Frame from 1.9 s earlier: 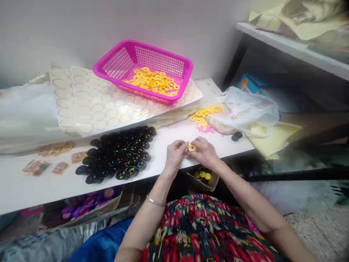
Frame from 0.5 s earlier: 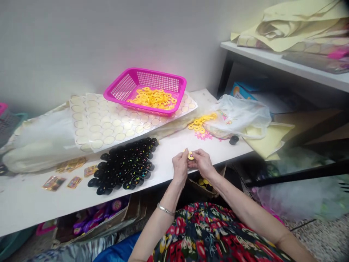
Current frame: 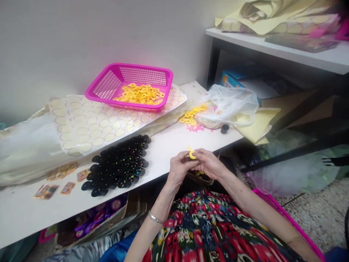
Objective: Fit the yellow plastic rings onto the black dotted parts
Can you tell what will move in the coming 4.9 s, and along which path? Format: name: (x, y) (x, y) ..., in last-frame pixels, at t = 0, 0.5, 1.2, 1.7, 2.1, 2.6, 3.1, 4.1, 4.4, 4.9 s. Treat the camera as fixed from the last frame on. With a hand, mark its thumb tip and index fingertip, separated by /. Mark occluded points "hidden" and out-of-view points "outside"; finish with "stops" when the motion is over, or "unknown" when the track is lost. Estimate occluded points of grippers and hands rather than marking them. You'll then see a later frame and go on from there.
yellow plastic ring with flip cap: (193, 155) (203, 164) (206, 168) (209, 175) (206, 175) (209, 177) (191, 164) (187, 160) (191, 162) (188, 162)
black dotted plastic cup: (190, 159) (199, 167) (201, 169) (203, 175) (201, 176) (205, 179) (186, 167) (184, 163) stops
left hand: (198, 163)/(194, 153) (210, 173)/(208, 164) (216, 177)/(213, 167) (215, 187)/(216, 174) (214, 186)/(213, 176) (216, 186)/(213, 178) (195, 169)/(196, 165) (194, 166)/(193, 160) (199, 168)/(194, 166) (196, 166)/(194, 161)
right hand: (194, 153)/(194, 155) (205, 169)/(202, 158) (209, 150)/(206, 160) (209, 168)/(197, 167) (205, 173)/(200, 165) (209, 187)/(202, 166) (189, 172)/(185, 159) (187, 164)/(182, 156) (190, 169)/(185, 159) (186, 169)/(181, 157)

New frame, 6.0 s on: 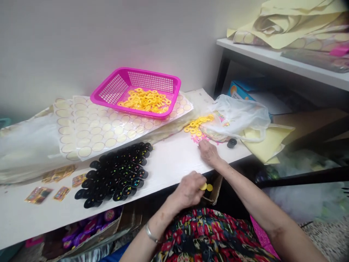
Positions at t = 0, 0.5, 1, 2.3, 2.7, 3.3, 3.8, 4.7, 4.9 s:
left hand: (201, 189)/(203, 188) (168, 155)/(170, 153) (153, 147)/(152, 145) (190, 163)/(186, 155) (191, 164)/(188, 157) stops
right hand: (201, 147)/(199, 147) (202, 149)/(200, 152) (204, 150)/(202, 152) (204, 154)/(201, 155) (206, 154)/(202, 156) (205, 150)/(204, 153) (201, 151)/(199, 153) (194, 141)/(193, 142) (197, 134)/(199, 132)

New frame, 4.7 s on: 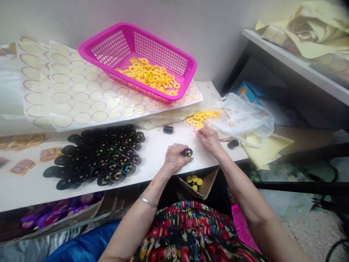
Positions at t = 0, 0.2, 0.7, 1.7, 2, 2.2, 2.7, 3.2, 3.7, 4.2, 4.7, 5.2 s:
black dotted plastic cup: (188, 153) (187, 152) (187, 154) (191, 157) (189, 156) (189, 157) (188, 158) (187, 158) (186, 162) (194, 172) (203, 183) (202, 189)
yellow plastic ring with flip cap: hidden hidden (206, 125) (193, 153) (190, 152) (190, 152) (189, 154) (188, 154) (189, 157) (200, 172) (209, 183) (207, 190)
left hand: (192, 159)/(190, 151) (192, 159)/(189, 150) (194, 161)/(189, 147) (191, 151)/(189, 152) (187, 150)/(187, 152) (189, 150)/(190, 152) (188, 148)/(190, 151) (188, 147)/(186, 151) (192, 163)/(191, 157) (201, 180)/(202, 165) (209, 190)/(216, 181) (206, 198)/(216, 193)
right hand: (198, 135)/(196, 136) (201, 128)/(202, 126) (208, 130)/(206, 130) (191, 157)/(190, 153) (190, 156)/(188, 155) (188, 155)/(186, 154) (190, 147)/(188, 150) (189, 146)/(189, 151) (195, 158)/(196, 157) (204, 159)/(196, 164) (212, 193)/(198, 178) (207, 195)/(196, 184)

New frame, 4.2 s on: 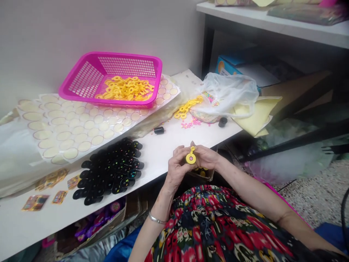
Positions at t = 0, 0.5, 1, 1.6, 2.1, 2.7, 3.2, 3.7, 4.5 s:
black dotted plastic cup: (186, 160) (195, 167) (196, 172) hidden hidden hidden hidden hidden hidden
yellow plastic ring with flip cap: (191, 158) (201, 165) (201, 171) (199, 168) hidden hidden hidden hidden hidden
black dotted plastic cup: (159, 130) (159, 130) (159, 130) (161, 129) (165, 140) (158, 146) (156, 135) (161, 137) (156, 139)
left hand: (194, 165)/(191, 151) (203, 171)/(207, 161) (202, 178)/(210, 171) (161, 134)/(163, 128) (168, 144)/(165, 137) (159, 149)/(157, 144) (155, 139)/(155, 134) (161, 141)/(161, 136) (156, 143)/(156, 138)
right hand: (190, 146)/(186, 152) (203, 173)/(190, 164) (201, 176)/(192, 169) (203, 174)/(201, 173) (182, 136)/(181, 137) (163, 130)/(164, 128) (166, 127)/(161, 126) (162, 132)/(156, 132) (161, 132)/(157, 133)

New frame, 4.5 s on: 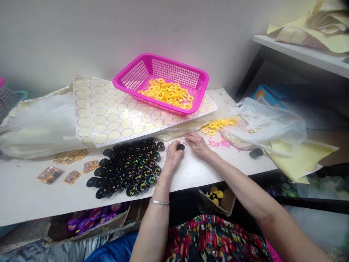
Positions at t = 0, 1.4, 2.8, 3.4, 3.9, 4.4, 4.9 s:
black dotted plastic cup: (181, 147) (181, 153) (212, 196) (205, 191) (208, 195) (207, 194) hidden
left hand: (181, 152)/(182, 146) (181, 159)/(183, 150) (221, 196)/(217, 189) (214, 191)/(212, 192) (220, 197)/(214, 191) (219, 196)/(213, 191) unknown
right hand: (188, 141)/(184, 142) (184, 150)/(182, 150) (207, 180)/(206, 184) (212, 195)/(205, 197) (184, 169)/(180, 168) (189, 173)/(187, 177) (206, 186)/(204, 192)

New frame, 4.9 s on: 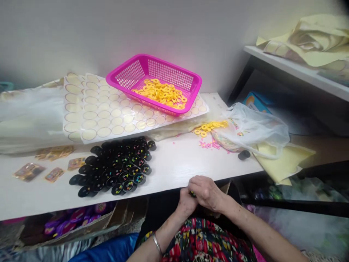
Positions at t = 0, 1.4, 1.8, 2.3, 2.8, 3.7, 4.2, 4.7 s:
black dotted plastic cup: hidden (195, 192) (195, 191) (194, 192) (195, 193) (195, 193) (200, 198) (204, 172)
right hand: (194, 186)/(191, 192) (178, 138)/(175, 139) (183, 143)/(179, 143) (201, 197)/(197, 200) (198, 197)/(193, 201) (186, 155)/(184, 157) (207, 202)/(201, 201) (215, 166)/(213, 171)

